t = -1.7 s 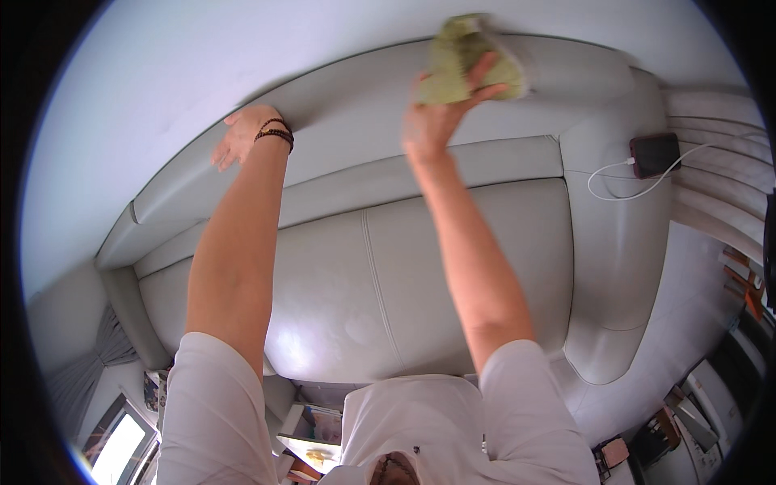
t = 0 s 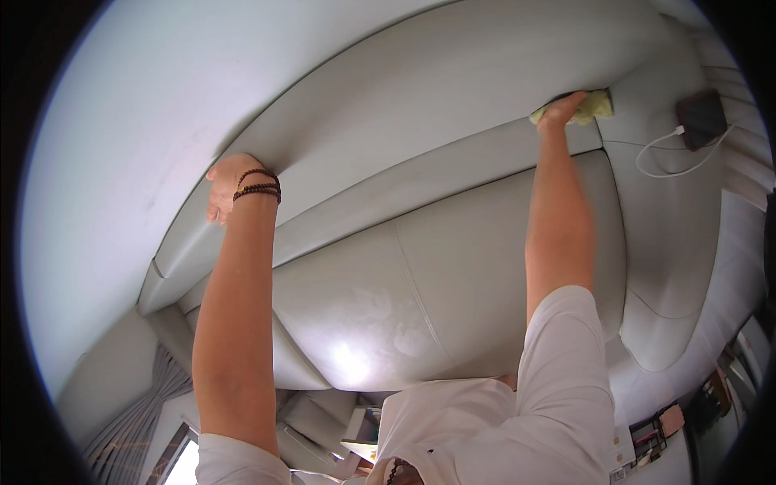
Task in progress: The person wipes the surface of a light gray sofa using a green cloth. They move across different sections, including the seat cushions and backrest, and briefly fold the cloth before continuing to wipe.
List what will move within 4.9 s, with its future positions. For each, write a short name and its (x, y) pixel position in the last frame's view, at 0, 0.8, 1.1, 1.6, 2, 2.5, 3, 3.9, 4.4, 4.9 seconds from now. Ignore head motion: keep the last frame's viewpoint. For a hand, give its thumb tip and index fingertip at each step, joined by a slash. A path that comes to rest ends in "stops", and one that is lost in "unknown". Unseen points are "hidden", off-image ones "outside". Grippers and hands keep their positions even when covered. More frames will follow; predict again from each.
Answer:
green cloth: (580, 107) (641, 26) (498, 29) (614, 12) (512, 78) (552, 104) (364, 163) (345, 96) (332, 104) (332, 104)
right hand: (585, 88)/(571, 77) (600, 1)/(627, 14) (427, 41)/(438, 9) (592, 27)/(609, 3) (448, 79)/(462, 66) (568, 86)/(542, 74) (375, 144)/(373, 138) (267, 164)/(280, 106) (560, 18)/(590, 32) (563, 19)/(585, 35)

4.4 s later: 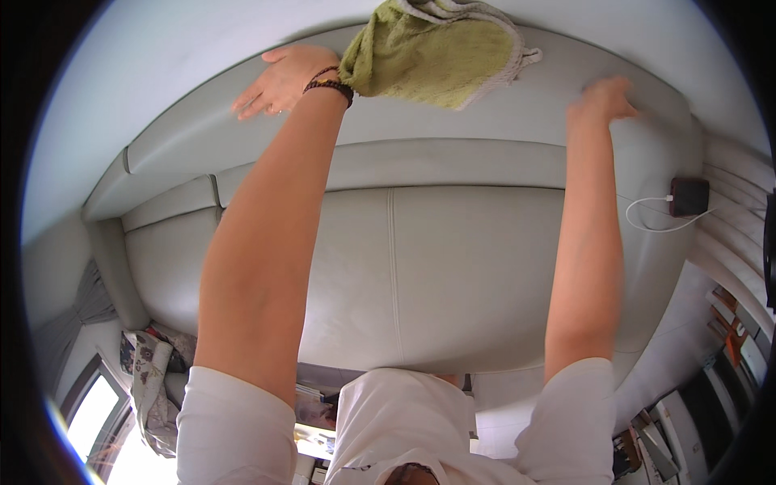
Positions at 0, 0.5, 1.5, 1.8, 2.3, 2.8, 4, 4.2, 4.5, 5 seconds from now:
green cloth: (434, 53) (434, 53) (204, 122) (157, 158) (172, 150) (284, 101) (220, 167) (270, 148) (424, 135) (434, 132)
left hand: (268, 60)/(232, 110) (337, 61)/(276, 66) (233, 121)/(209, 87) (166, 148)/(147, 133) (159, 140)/(157, 154) (280, 85)/(276, 116) (210, 158)/(216, 168) (279, 136)/(265, 142) (405, 129)/(416, 141) (398, 136)/(423, 120)
right hand: (621, 83)/(633, 101) (615, 84)/(624, 101) (587, 88)/(595, 90) (598, 88)/(602, 96) (595, 90)/(603, 97) (586, 94)/(599, 98) (613, 100)/(639, 93) (617, 105)/(641, 99) (614, 105)/(626, 92) (621, 104)/(627, 92)

